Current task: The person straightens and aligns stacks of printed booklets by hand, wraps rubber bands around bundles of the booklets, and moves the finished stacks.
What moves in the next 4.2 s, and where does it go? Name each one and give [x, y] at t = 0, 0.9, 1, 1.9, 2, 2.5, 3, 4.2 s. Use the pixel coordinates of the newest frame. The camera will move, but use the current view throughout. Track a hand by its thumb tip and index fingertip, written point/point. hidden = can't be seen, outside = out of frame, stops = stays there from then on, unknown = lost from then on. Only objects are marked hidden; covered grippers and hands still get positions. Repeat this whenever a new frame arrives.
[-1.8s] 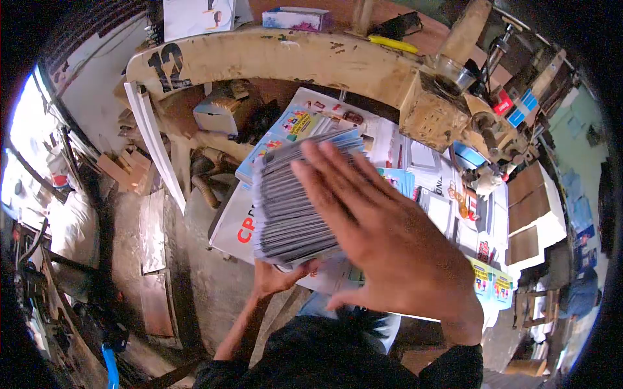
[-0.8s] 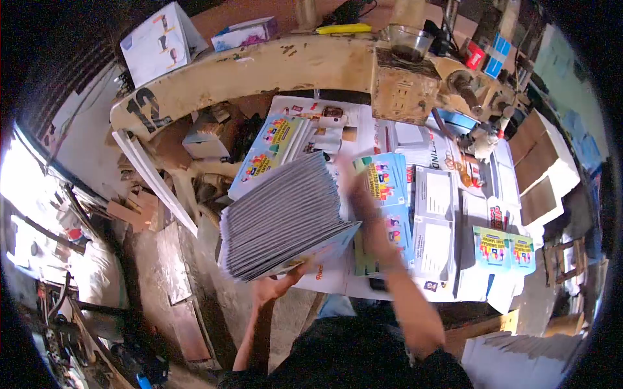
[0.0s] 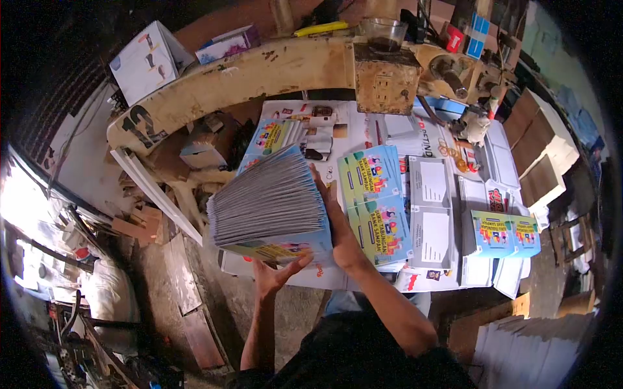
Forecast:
thick stack of blue and yellow booklets: [273, 209] [271, 205] [271, 212] [268, 220] [264, 226] [258, 214] [249, 215] [268, 236]
left hand: [305, 257]/[293, 242] [305, 259]/[283, 236] [305, 260]/[290, 239] [315, 261]/[299, 235] [314, 266]/[300, 239] [312, 259]/[296, 235] [305, 260]/[289, 241] [227, 261]/[210, 242]
right hand: [331, 194]/[312, 168] [284, 253]/[243, 175] [314, 271]/[261, 166] [282, 240]/[258, 164] [294, 229]/[275, 181] [274, 227]/[238, 169] [266, 230]/[245, 185] [320, 239]/[327, 217]

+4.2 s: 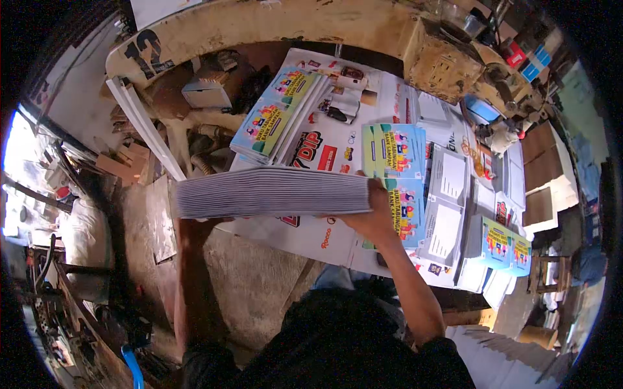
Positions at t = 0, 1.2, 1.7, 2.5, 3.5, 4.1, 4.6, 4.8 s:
thick stack of blue and yellow booklets: [274, 194] [286, 193] [287, 200] [278, 215] [338, 213] [350, 181] [272, 201] [274, 204]
left hand: [220, 215]/[204, 190] [236, 225]/[228, 206] [240, 221]/[226, 200] [243, 231]/[230, 214] [311, 254]/[251, 182] [323, 226]/[274, 178] [305, 203]/[300, 177] [303, 203]/[296, 180]
right hand: [335, 208]/[348, 186] [333, 218]/[358, 172] [333, 211]/[351, 181] [312, 219]/[293, 175] [334, 246]/[353, 211] [374, 224]/[387, 187] [320, 225]/[323, 172] [318, 221]/[317, 185]

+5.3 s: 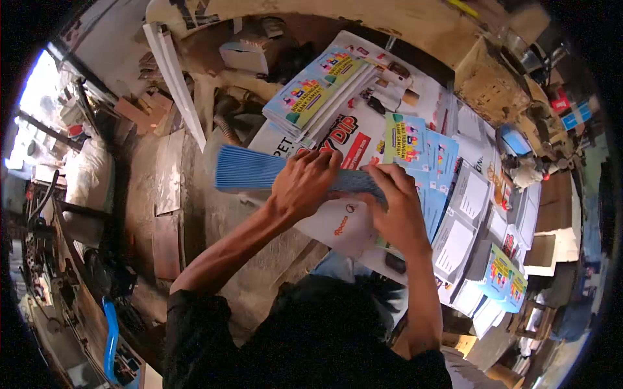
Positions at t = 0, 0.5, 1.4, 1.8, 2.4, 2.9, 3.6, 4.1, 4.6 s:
thick stack of blue and yellow booklets: [297, 177] [316, 180] [351, 204] [493, 261] [506, 280] [510, 279] [519, 272] stops
thinner stack of blue and yellow booklets: [319, 90] [319, 90] [319, 90] [319, 90] [319, 90] [319, 90] [319, 90] [332, 88] [330, 95]
left hand: [337, 191]/[330, 160] [291, 190]/[263, 164] [324, 177]/[351, 151] [398, 243]/[420, 227] [327, 194]/[320, 193] [334, 197]/[329, 195] [291, 87]/[271, 68] [316, 115]/[298, 96] [327, 118]/[309, 97]
right hand: [362, 199]/[363, 170] [363, 195]/[367, 168] [350, 268]/[372, 202] [493, 297]/[506, 276] [509, 293]/[506, 287] [520, 292]/[513, 286] [505, 314]/[508, 307] [441, 282]/[449, 273] [416, 277]/[422, 270]

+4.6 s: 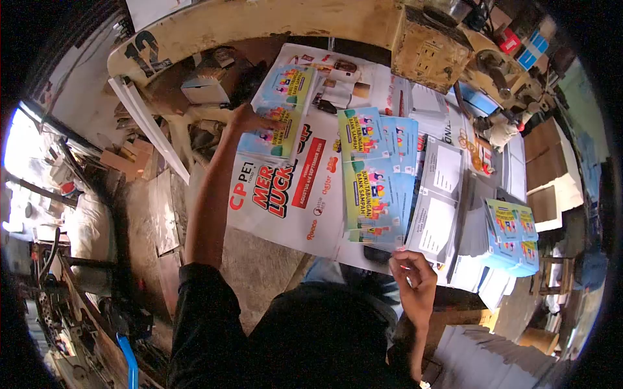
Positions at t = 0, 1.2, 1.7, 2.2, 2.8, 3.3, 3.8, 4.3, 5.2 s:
thinner stack of blue and yellow booklets: [279, 110] [273, 190] [273, 185] [251, 140] [272, 157] [267, 157] [259, 161] [248, 167] [301, 155]
left hand: [283, 132]/[264, 116] [241, 220]/[227, 191] [234, 207]/[215, 171] [255, 183]/[236, 163] [286, 203]/[269, 176] [280, 209]/[257, 179] [275, 209]/[256, 180] [271, 206]/[258, 183] [295, 207]/[270, 183]
right hand: [392, 265]/[397, 257] [304, 203]/[292, 162] [265, 197]/[255, 174] [285, 193]/[293, 152] [259, 211]/[223, 41] [279, 217]/[212, 73] [253, 217]/[160, 76] [234, 231]/[171, 124] [220, 200]/outside

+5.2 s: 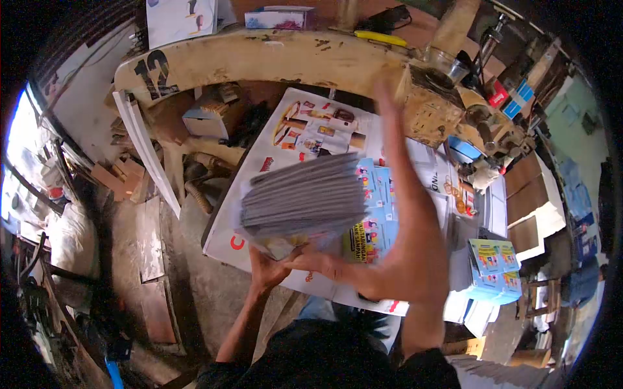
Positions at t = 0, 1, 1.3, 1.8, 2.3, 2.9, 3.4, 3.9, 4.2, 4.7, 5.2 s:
thinner stack of blue and yellow booklets: [304, 202] [262, 247] [262, 230] [260, 222] [263, 225] [271, 233] [280, 237] [282, 239] [283, 244] [306, 259] [265, 240]
left hand: [297, 251]/[273, 227] [202, 267]/[187, 246] [213, 246]/[199, 219] [207, 236]/[187, 220] [212, 243]/[194, 231] [225, 247]/[199, 226] [231, 256]/[225, 210] [257, 246]/[254, 227] [261, 247]/[260, 230] [255, 256]/[250, 242] [279, 268]/[268, 238]
right hand: [286, 255]/[372, 85] [321, 235]/[326, 229] [326, 233]/[332, 215] [342, 222]/[343, 203] [335, 233]/[337, 213] [338, 246]/[345, 231] [334, 251]/[333, 237] [331, 252]/[336, 238] [336, 255]/[340, 241] [346, 275]/[385, 202] [289, 269]/[315, 212]

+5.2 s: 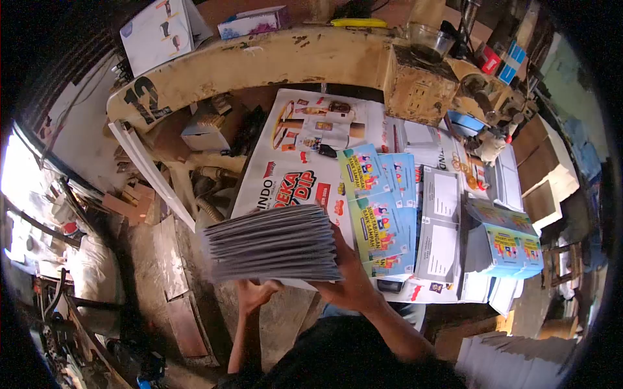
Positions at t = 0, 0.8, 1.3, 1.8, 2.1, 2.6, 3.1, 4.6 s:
thinner stack of blue and yellow booklets: [273, 247] [271, 242] [254, 248] [310, 246] [349, 252] [380, 256] [385, 260] [567, 296]
left hand: [291, 272]/[277, 244] [293, 255]/[268, 235] [223, 288]/[234, 250] [241, 236]/[258, 209] [277, 226]/[302, 203] [311, 223]/[334, 203] [319, 230]/[313, 215] [513, 257]/[522, 241]
right hand: [299, 274]/[318, 213] [326, 264]/[322, 209] [308, 264]/[306, 217] [381, 274]/[393, 244] [421, 284]/[430, 275] [448, 293]/[454, 284] [460, 358]/[464, 277] [563, 325]/[565, 315]

